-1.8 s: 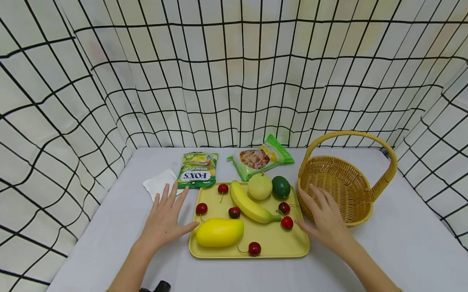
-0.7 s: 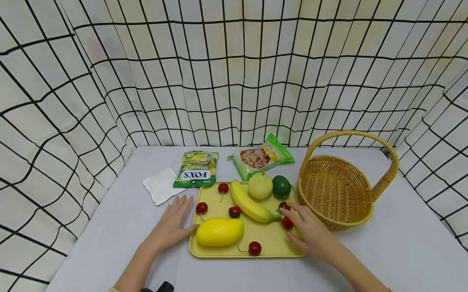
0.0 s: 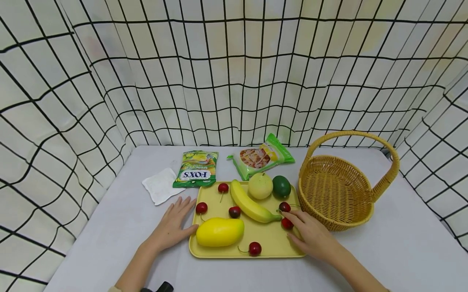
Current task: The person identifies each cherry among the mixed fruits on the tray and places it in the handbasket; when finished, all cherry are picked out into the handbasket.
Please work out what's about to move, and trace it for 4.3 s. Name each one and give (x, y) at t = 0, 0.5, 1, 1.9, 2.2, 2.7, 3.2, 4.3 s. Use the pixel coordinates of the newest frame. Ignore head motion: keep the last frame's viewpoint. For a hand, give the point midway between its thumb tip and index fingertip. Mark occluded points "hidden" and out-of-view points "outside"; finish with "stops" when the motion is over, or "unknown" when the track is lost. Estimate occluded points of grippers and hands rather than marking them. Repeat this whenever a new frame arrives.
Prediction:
bright red cherry: (287, 223) (286, 224) (285, 226) (285, 227) (285, 227) (288, 220) (297, 211) (314, 194)
right hand: (275, 223) (275, 225) (276, 226) (276, 228) (276, 227) (280, 222) (290, 212) (305, 196)

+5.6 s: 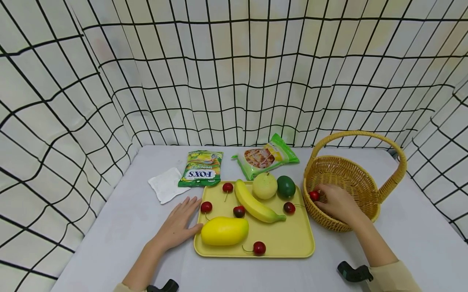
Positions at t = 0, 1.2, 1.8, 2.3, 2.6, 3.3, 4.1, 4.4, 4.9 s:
dark red cherry: (289, 208) (289, 208) (289, 208) (289, 208) (289, 208) (289, 213) (290, 217) stops
right hand: (305, 196) (306, 195) (302, 193) (290, 200) (283, 207) (276, 213) (277, 217) stops

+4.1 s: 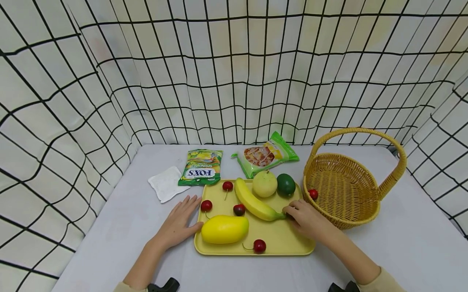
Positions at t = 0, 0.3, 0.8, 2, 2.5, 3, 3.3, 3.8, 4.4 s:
dark red cherry: (290, 215) (290, 215) (289, 216) (305, 202) (312, 198) (318, 195) (320, 193) (324, 188) (325, 187)
right hand: (277, 216) (277, 216) (276, 216) (291, 202) (298, 199) (302, 196) (304, 194) (310, 188) (313, 186)

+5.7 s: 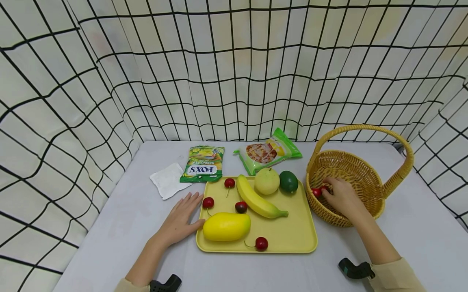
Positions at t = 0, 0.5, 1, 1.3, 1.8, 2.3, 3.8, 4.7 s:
right hand: (313, 185) (312, 183) (302, 182) (293, 185) (271, 193) (250, 205) (230, 212) (234, 214)

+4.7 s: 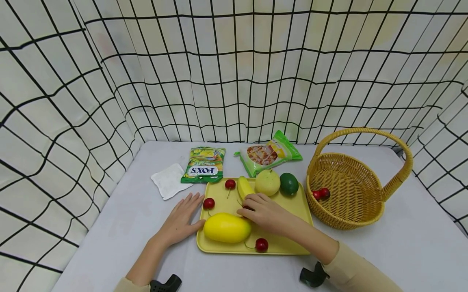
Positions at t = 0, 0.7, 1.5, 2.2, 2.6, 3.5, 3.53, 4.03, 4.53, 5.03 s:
red and black cherry: hidden (258, 210) (287, 203) (315, 193) (320, 191) (316, 185) stops
right hand: (234, 215) (246, 210) (275, 204) (302, 193) (307, 191) (303, 184) stops

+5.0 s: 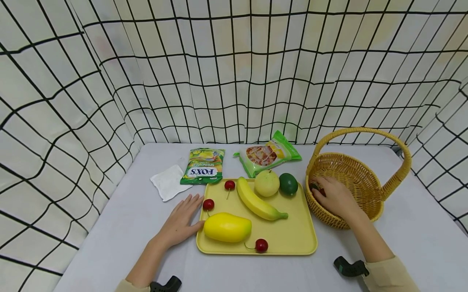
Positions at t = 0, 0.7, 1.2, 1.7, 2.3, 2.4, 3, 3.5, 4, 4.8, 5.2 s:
right hand: (303, 184) (297, 184) (284, 188) (261, 190) (238, 200) (235, 201) (218, 202) (208, 200) (198, 202) (196, 205) (204, 206)

